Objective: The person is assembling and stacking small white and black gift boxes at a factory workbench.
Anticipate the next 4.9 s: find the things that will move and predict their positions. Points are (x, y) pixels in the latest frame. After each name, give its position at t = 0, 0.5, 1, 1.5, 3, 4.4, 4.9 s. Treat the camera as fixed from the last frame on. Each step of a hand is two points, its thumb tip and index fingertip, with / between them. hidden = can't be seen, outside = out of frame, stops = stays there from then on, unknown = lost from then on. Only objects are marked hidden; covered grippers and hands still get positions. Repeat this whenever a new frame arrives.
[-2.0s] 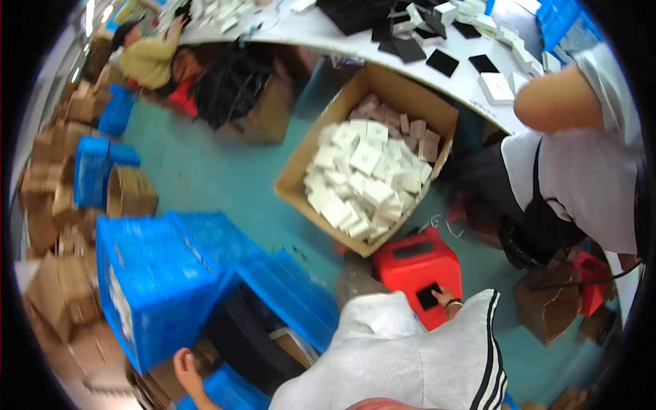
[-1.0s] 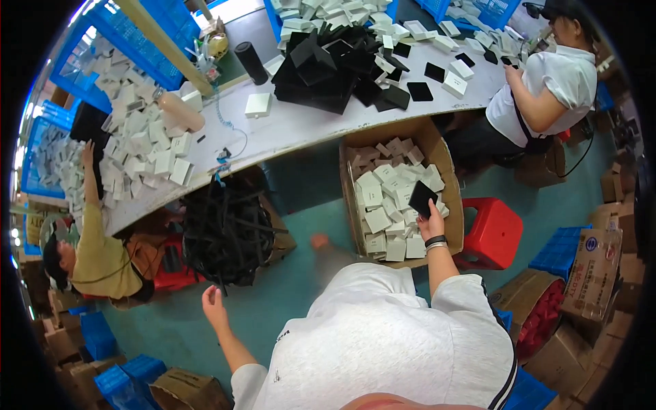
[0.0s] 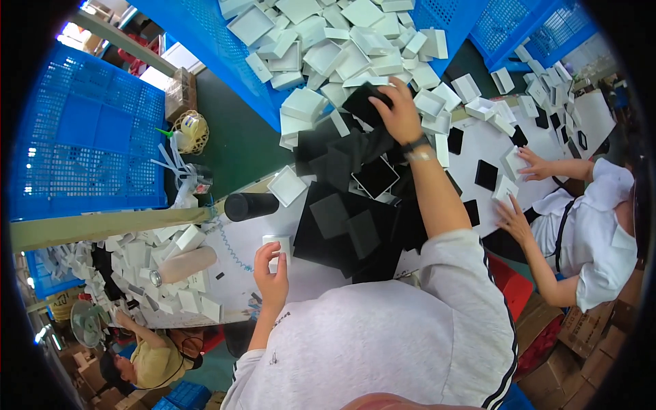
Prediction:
black foam insert: (367, 104) (337, 269) (340, 256) (336, 272) (497, 154) hidden hidden
white box tray: (277, 249) (324, 263) (321, 266) (327, 272) (496, 154) hidden hidden
white box tray: hidden (274, 253) (274, 253) (274, 253) (272, 243) (295, 261) (303, 271)
left hand: (284, 255)/(279, 244) (331, 307)/(295, 253) (315, 314)/(285, 258) (317, 287)/(308, 274) (276, 255)/(250, 240) (281, 255)/(293, 235) (298, 260)/(301, 235)
right hand: (373, 108)/(376, 97) (345, 287)/(346, 275) (334, 290)/(345, 275) (345, 283)/(348, 258) (475, 165)/(478, 171) (349, 243)/(359, 231) (368, 222)/(371, 213)

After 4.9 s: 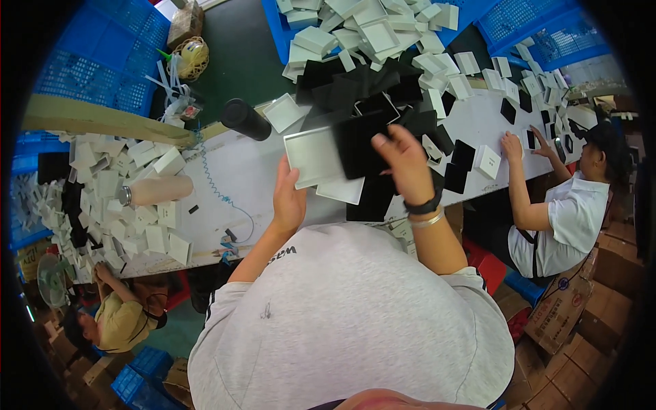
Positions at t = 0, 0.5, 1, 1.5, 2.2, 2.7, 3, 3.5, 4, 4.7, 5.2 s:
white box tray: (313, 157) (315, 173) (335, 189) (359, 175) (492, 118) (492, 118) (492, 118) (492, 118) hidden hidden hidden
black foam insert: (363, 145) (320, 183) (345, 198) (365, 174) (493, 118) (493, 118) (493, 118) (493, 118) hidden hidden hidden
white box tray: (341, 190) (341, 190) (341, 190) (341, 190) (352, 173) (334, 161) (348, 153) (372, 151) (379, 157) (386, 142) (397, 136)
black foam insert: hidden hidden hidden (444, 139) (444, 139) (441, 139) (448, 137) (359, 167) (364, 176) (374, 155) (389, 143)
left hand: (294, 170)/(299, 148) (309, 186)/(293, 165) (306, 181)/(306, 176) (332, 202)/(314, 156) (319, 189)/(310, 177) (301, 193)/(297, 168) (317, 185)/(298, 157) (339, 189)/(305, 154) (346, 181)/(329, 165) (356, 170)/(331, 143) (350, 162)/(334, 139)
right hand: (378, 134)/(378, 131) (332, 182)/(340, 142) (335, 189)/(344, 167) (345, 188)/(346, 167) (470, 139)/(465, 143) (437, 158)/(442, 136) (453, 153)/(461, 138) (372, 191)/(377, 169) (369, 178)/(377, 154) (363, 190)/(363, 164) (392, 161)/(391, 157)

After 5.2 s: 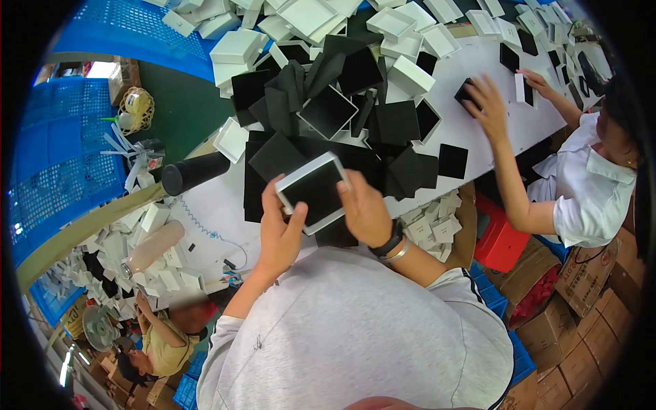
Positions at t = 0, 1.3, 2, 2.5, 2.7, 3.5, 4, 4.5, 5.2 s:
white box tray: (315, 193) (464, 123) (464, 123) (464, 123) (464, 123) (464, 123) hidden hidden hidden
black foam insert: (315, 194) (465, 123) (465, 123) (465, 123) (465, 123) (465, 123) hidden hidden hidden
white box tray: (411, 76) (323, 131) (271, 193) (282, 187) (271, 181) (304, 182) (453, 93) (448, 89) (432, 77)
black foam insert: hidden (282, 151) (271, 207) (281, 201) (273, 192) (302, 182) (451, 91) (446, 86) (429, 72)
white box tray: hidden (392, 34) (392, 34) (392, 34) (392, 34) (392, 34) (392, 34) (418, 42) (296, 187)
black foam insert: hidden hidden hidden hidden hidden hidden hidden (252, 116) (286, 180)
left hand: (295, 202)/(273, 177) (272, 195)/(276, 203) (278, 206)/(254, 171) (301, 202)/(277, 184) (291, 192)/(264, 180) (300, 184)/(286, 165) (273, 158)/(239, 118) (239, 127)/(233, 121) (279, 184)/(271, 172)
right hand: (349, 184)/(349, 175) (350, 178)/(348, 172) (308, 219)/(313, 160) (321, 193)/(316, 162) (316, 193)/(310, 158) (321, 171)/(323, 148) (468, 89)/(474, 90) (421, 70)/(426, 57) (348, 113)/(357, 88)

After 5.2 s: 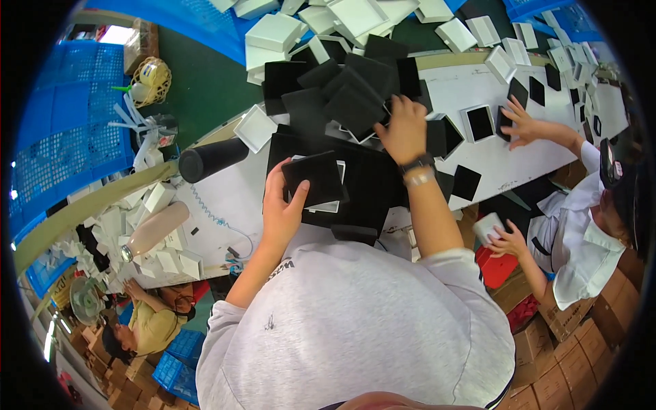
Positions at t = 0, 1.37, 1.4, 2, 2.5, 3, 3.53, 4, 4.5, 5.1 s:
white box tray: (323, 189) (324, 171) (323, 169) (323, 182) (325, 183) (326, 171) (467, 126) (468, 119) stops
black foam insert: (313, 179) (304, 176) (304, 175) (322, 201) (325, 188) (327, 172) (474, 124) stops
black foam insert: (305, 109) (305, 109) (305, 109) (305, 109) (305, 109) (305, 109) (309, 107) (307, 81) (311, 165) (333, 168)
white box tray: (357, 14) (357, 14) (357, 14) (357, 14) (357, 14) (357, 14) (357, 14) (360, 17) (354, 140) (342, 166)
left hand: (305, 183)/(297, 169) (286, 176)/(288, 159) (290, 177)/(289, 159) (301, 194)/(288, 166) (295, 179)/(282, 165) (323, 199)/(304, 144) (311, 99)/(298, 69) (304, 96)/(291, 88) (295, 178)/(296, 173) (336, 202)/(344, 190)
right hand: (380, 120)/(393, 98) (428, 111)/(430, 98) (420, 116)/(421, 101) (338, 197)/(337, 177) (336, 195)/(344, 156) (345, 188)/(352, 151) (475, 127)/(487, 128) (362, 23)/(379, 20) (371, 130)/(377, 126) (364, 156)/(366, 144)

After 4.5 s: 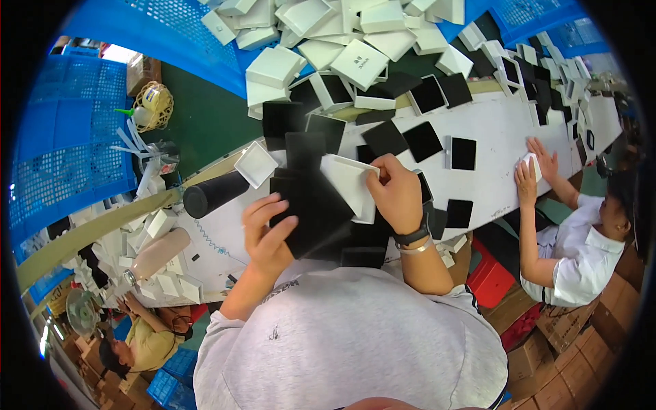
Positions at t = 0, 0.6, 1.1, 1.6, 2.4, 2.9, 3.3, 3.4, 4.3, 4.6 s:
black foam insert: (311, 212) (330, 208) (332, 225) (325, 224) (329, 202) (466, 155) stops
white box tray: (351, 187) (338, 207) (332, 211) (321, 211) (328, 202) (464, 155) (464, 160) stops
white box sleeve with logo: (360, 64) (360, 64) (360, 64) (360, 64) (360, 64) (360, 64) (356, 62) (364, 64) (495, 179) (495, 179)
black foam insert: (283, 121) (283, 121) (283, 121) (283, 121) (283, 121) (280, 120) (271, 122) (266, 120) (279, 178) (306, 184)
left hand: (295, 223)/(297, 220) (334, 240)/(342, 230) (332, 227)/(305, 180) (302, 219)/(292, 191) (323, 220)/(294, 170) (292, 141)/(262, 114) (284, 130)/(259, 114) (272, 130)/(254, 116) (282, 181)/(262, 166) (294, 185)/(287, 170)
right hand: (367, 174)/(372, 169) (360, 197)/(362, 185) (345, 213)/(346, 203) (340, 204)/(344, 197) (345, 214)/(345, 181) (465, 155)/(471, 148) (359, 70)/(372, 73) (368, 71)/(376, 72) (459, 89)/(479, 96) (389, 56)/(398, 62)

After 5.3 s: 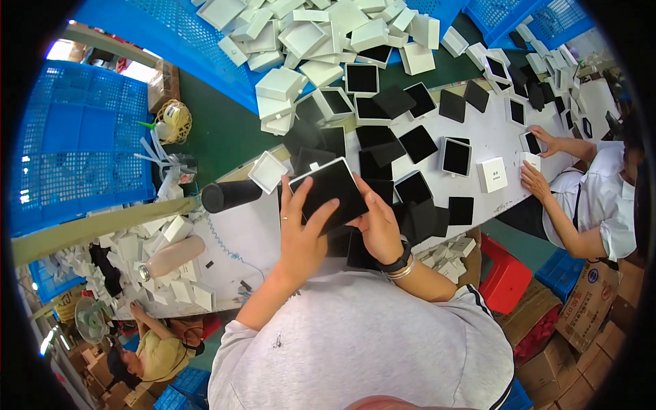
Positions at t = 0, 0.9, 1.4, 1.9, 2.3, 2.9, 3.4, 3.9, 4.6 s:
black foam insert: (328, 197) (347, 220) (486, 143) (489, 121) (489, 121) (489, 121) (489, 121) (489, 121) hidden
white box tray: (326, 193) (347, 214) (485, 142) (488, 121) (488, 121) (488, 121) (488, 121) (488, 121) hidden
black foam insert: (418, 143) (418, 143) (418, 143) (411, 147) (409, 121) (351, 161) (333, 201) (321, 203) (470, 135)
white box tray: (280, 85) (280, 85) (280, 85) (280, 85) (283, 83) (341, 167) (326, 192) (319, 197) (466, 136)
left hand: (317, 223)/(336, 205) (326, 203)/(326, 196) (301, 180)/(295, 167) (313, 165)/(309, 154) (293, 93)/(270, 77) (317, 184)/(338, 161) (315, 206)/(320, 185) (307, 188)/(304, 182) (292, 111)/(255, 107)
right hand: (365, 193)/(352, 176) (352, 211)/(361, 202) (495, 144)/(490, 146) (410, 147)/(423, 135) (414, 131)/(417, 114) (364, 157)/(371, 140) (341, 204)/(346, 175) (339, 203)/(345, 179) (466, 139)/(478, 130)

